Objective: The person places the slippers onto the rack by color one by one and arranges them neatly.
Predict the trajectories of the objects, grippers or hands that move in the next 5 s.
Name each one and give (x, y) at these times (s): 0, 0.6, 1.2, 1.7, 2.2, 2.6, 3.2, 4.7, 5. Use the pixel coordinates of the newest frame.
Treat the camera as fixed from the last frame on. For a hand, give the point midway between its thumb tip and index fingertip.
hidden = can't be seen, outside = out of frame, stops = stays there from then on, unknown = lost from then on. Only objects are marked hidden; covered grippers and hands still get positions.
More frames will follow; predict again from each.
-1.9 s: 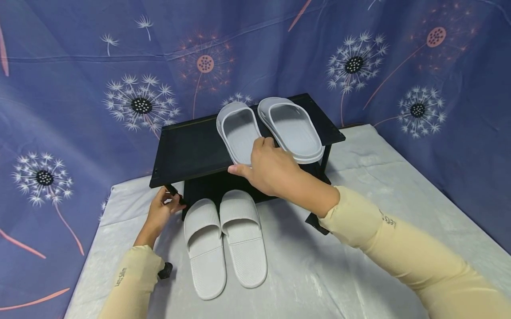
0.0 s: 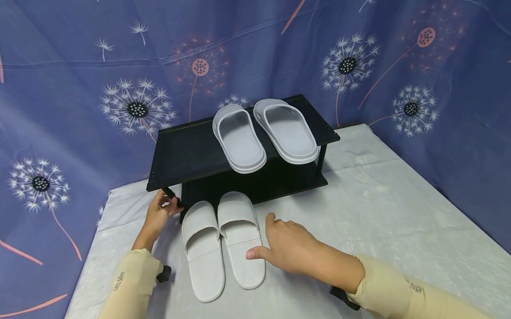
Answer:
right hand: (264, 238) (266, 261) (265, 273) (260, 268) (255, 272) (253, 269) (252, 270) (262, 262) (265, 256)

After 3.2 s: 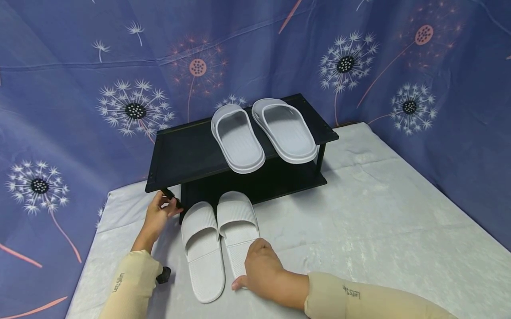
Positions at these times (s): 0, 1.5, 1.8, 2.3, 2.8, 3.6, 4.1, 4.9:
white ribbed slipper: (241, 239) (240, 236) (242, 235) (247, 220) (257, 204) (274, 178) (280, 174) (280, 173)
right hand: (251, 270) (262, 261) (264, 256) (270, 238) (276, 216) (287, 194) (292, 187) (293, 188)

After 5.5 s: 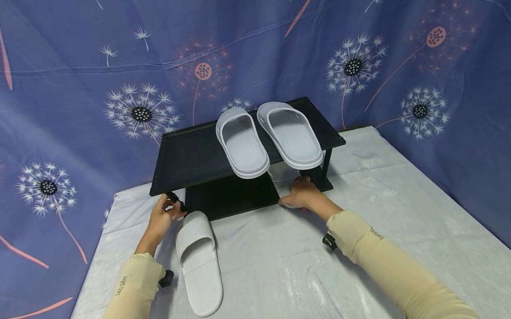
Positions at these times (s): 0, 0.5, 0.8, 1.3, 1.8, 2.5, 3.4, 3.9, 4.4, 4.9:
right hand: (296, 193) (294, 195) (294, 196) (296, 190) (289, 191) (270, 213) (247, 238) (233, 253) (219, 276) (213, 290)

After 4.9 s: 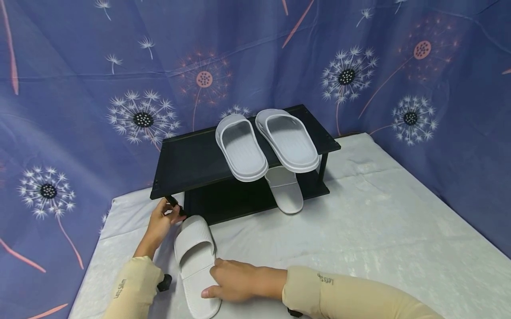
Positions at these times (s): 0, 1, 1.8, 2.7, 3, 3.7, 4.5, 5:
white ribbed slipper: (197, 268) (197, 268) (197, 269) (195, 274) (199, 270) (206, 261) (221, 241) (233, 220)
right hand: (212, 292) (205, 311) (213, 292) (220, 297) unknown

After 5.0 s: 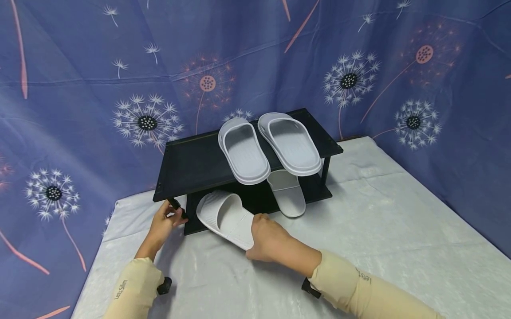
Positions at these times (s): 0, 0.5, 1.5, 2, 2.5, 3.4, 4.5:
white ribbed slipper: (236, 222) (242, 205) (248, 195) (248, 195) (245, 194) stops
right hand: (258, 238) (260, 224) (261, 213) (259, 210) (254, 211) (249, 217) (253, 212)

